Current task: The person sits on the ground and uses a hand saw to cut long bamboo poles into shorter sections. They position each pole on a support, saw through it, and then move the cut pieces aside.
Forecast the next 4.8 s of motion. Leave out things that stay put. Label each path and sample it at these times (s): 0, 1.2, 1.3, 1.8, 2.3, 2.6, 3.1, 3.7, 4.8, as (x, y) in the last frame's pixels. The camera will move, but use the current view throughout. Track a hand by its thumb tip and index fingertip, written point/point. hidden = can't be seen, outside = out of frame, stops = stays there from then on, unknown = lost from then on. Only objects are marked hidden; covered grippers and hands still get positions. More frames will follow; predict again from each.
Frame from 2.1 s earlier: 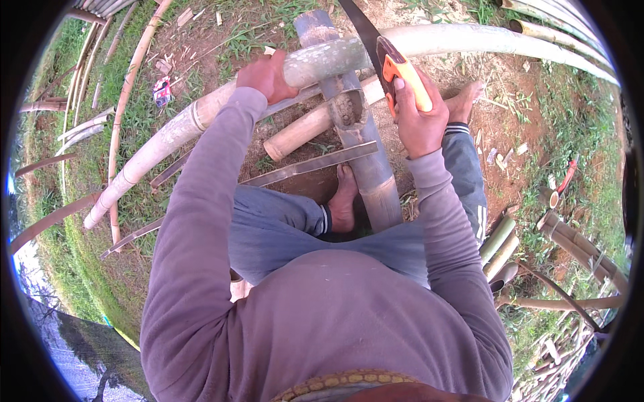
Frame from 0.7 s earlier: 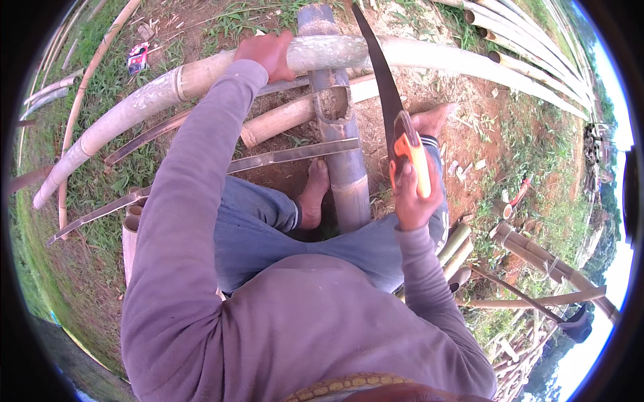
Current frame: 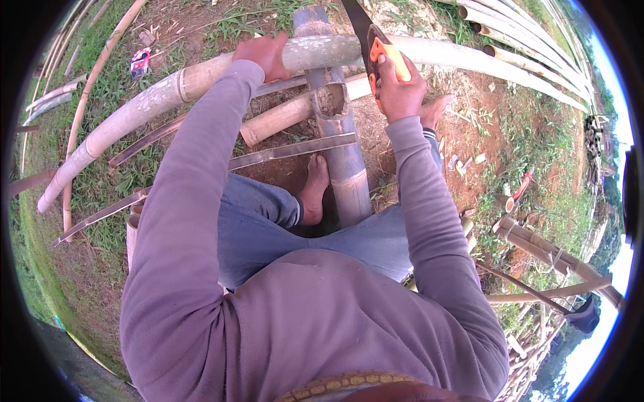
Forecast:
hand saw with orange handle: (372, 42) (388, 116) (391, 136) (378, 62) (391, 97) (391, 114) (387, 106) (396, 145) (391, 138)
right hand: (382, 66)/(389, 59) (397, 154)/(407, 138) (402, 176)/(412, 159) (393, 90)/(396, 87) (413, 137)/(414, 134) (406, 157)/(408, 154) (403, 144)/(405, 143) (411, 187)/(412, 184) (405, 179)/(406, 178)

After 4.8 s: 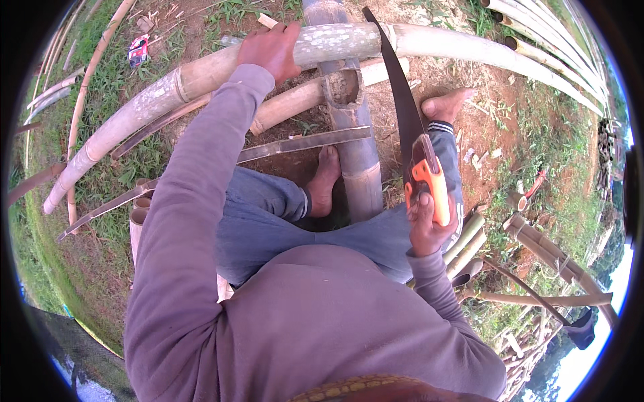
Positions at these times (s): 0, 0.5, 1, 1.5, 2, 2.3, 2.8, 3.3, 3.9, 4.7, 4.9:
hand saw with orange handle: (412, 131) (411, 133) (414, 142) (411, 145) (409, 146) (392, 59) (395, 54) (396, 46) (396, 96) (398, 76) (390, 61)
long bamboo pole: (347, 41) (345, 41) (345, 39) (347, 36) (346, 39) (351, 38) (355, 40) (347, 41) (337, 38) (344, 39) (334, 38)
left hand: (292, 64)/(294, 30) (291, 65)/(292, 31) (290, 62)/(291, 27) (290, 63)/(290, 24) (290, 66)/(290, 26) (297, 65)/(296, 31) (297, 63)/(296, 26) (297, 64)/(295, 27) (289, 66)/(286, 30) (290, 68)/(288, 28) (280, 69)/(277, 33)
right hand: (424, 177)/(425, 176) (421, 175)/(421, 173) (424, 186)/(425, 183) (417, 185)/(420, 181) (415, 189)/(419, 186) (404, 99)/(406, 101) (402, 93)/(405, 96) (395, 82)/(401, 84) (394, 141)/(403, 138) (391, 123)/(399, 119) (388, 92)/(391, 90)

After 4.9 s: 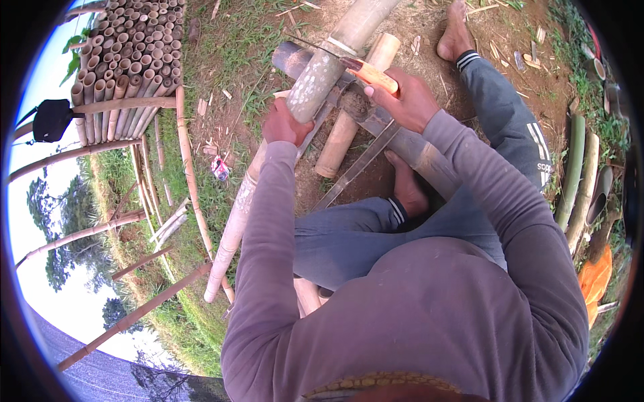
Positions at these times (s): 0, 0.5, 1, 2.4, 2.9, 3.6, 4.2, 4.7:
hand saw with orange handle: (347, 62) (421, 104) (420, 105) (416, 114) (416, 112) (364, 66) (447, 126) (447, 126)
long bamboo pole: (322, 72) (327, 78) (325, 79) (319, 81) (320, 78) (326, 71) outside outside
cut bamboo section with white mottling: hidden hidden hidden hidden hidden hidden (250, 191) (260, 260)
left hand: (309, 122)/(285, 103) (314, 123)/(291, 104) (314, 122)/(290, 105) (311, 124)/(286, 106) (310, 122)/(285, 102) (314, 117)/(289, 97) (304, 130)/(278, 108) (250, 250)/(229, 271)
right hand: (366, 86)/(376, 77) (449, 137)/(447, 102) (450, 143)/(450, 110) (437, 140)/(436, 111) (446, 150)/(447, 118) (396, 92)/(395, 72) (447, 117)/(452, 91) (412, 108)/(392, 85)

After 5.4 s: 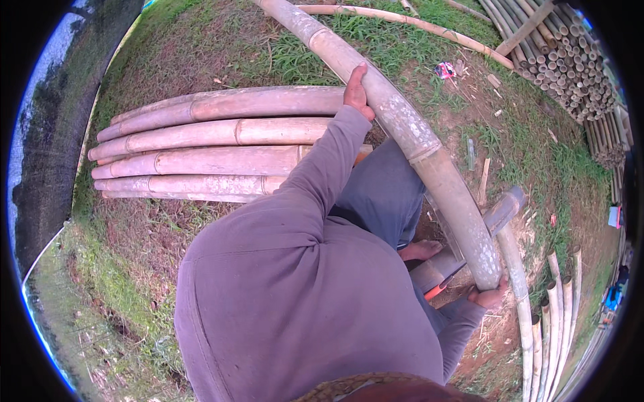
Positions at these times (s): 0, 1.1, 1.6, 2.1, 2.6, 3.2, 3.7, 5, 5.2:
cut bamboo section with white mottling: (397, 116) (225, 128) (227, 140) (235, 135) (226, 149) (226, 194) (220, 213) (218, 211) (205, 212)
left hand: (362, 64)/(371, 67) (183, 126)/(158, 140) (184, 126)/(160, 133) (240, 109)/(222, 98) (316, 173)/(330, 131) (292, 208)/(306, 180) (275, 218)/(278, 192) (283, 224)/(288, 192) (267, 223)/(272, 194)
right hand: (506, 277)/(500, 265) (354, 128)/(364, 104) (344, 146)/(354, 132) (328, 144)/(340, 128) (448, 215)/(453, 210) (432, 250)/(434, 247) (428, 250)/(429, 247) (425, 263)/(426, 261) (426, 261)/(427, 260)

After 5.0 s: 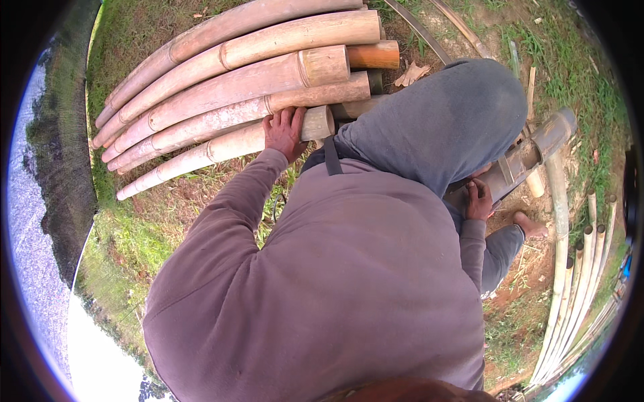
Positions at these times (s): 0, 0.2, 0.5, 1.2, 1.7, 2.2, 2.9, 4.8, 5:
long bamboo pole: (560, 261) (560, 261) (560, 261) (560, 261) (571, 245) (569, 247) (583, 221) (537, 141) (516, 113)
cut bamboo section with white mottling: (226, 148) (212, 152) (216, 166) hidden hidden hidden hidden hidden hidden
left hand: (305, 144)/(303, 107) (286, 146)/(286, 113) (277, 153)/(250, 144) outside (543, 165)/(560, 158) (542, 159)/(557, 158) (561, 137)/(577, 141) outside outside
right hand: (471, 183)/(472, 180) (471, 181)/(472, 180) (470, 181)/(473, 179) (484, 185)/(483, 185) (491, 188)/(487, 184) (490, 182)/(483, 178) (484, 189)/(476, 181) (500, 170)/(510, 164) (480, 162)/(502, 154)

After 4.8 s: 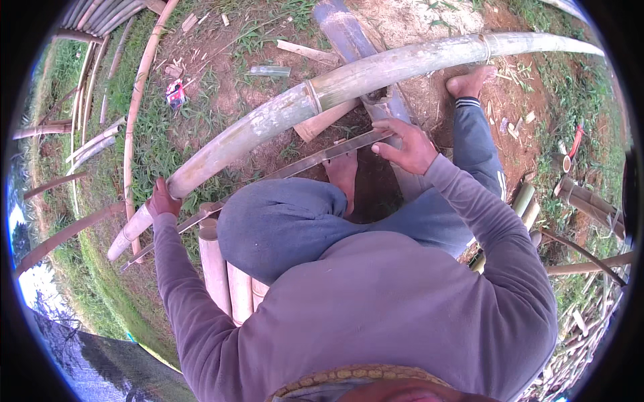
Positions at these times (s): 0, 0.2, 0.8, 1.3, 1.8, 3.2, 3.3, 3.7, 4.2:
hand saw with orange handle: (413, 123) (413, 123) (413, 123) (413, 123) (413, 123) (413, 123) (417, 130) (431, 133) (445, 144)
long bamboo pole: (347, 82) (314, 124) (398, 75) stops
thin bamboo measuring strip: (277, 175) (277, 175) (205, 198) (202, 179) (195, 172) (274, 118) (280, 113) (277, 110) (268, 113)
left hand: (180, 201)/(162, 176) (198, 216)/(173, 192) (208, 176)/(191, 195) (195, 183)/(201, 178) (198, 171)/(201, 158) (263, 141)/(259, 125) (267, 137)/(262, 121) (264, 137)/(261, 119) (262, 138)/(255, 120)
right hand: (374, 150)/(372, 125) (369, 155)/(363, 127) (356, 120)/(345, 104) (353, 113)/(344, 97) (358, 100)/(351, 84) (422, 121)/(429, 123) (426, 144)/(433, 150) (434, 166)/(436, 163) (452, 189)/(458, 174)

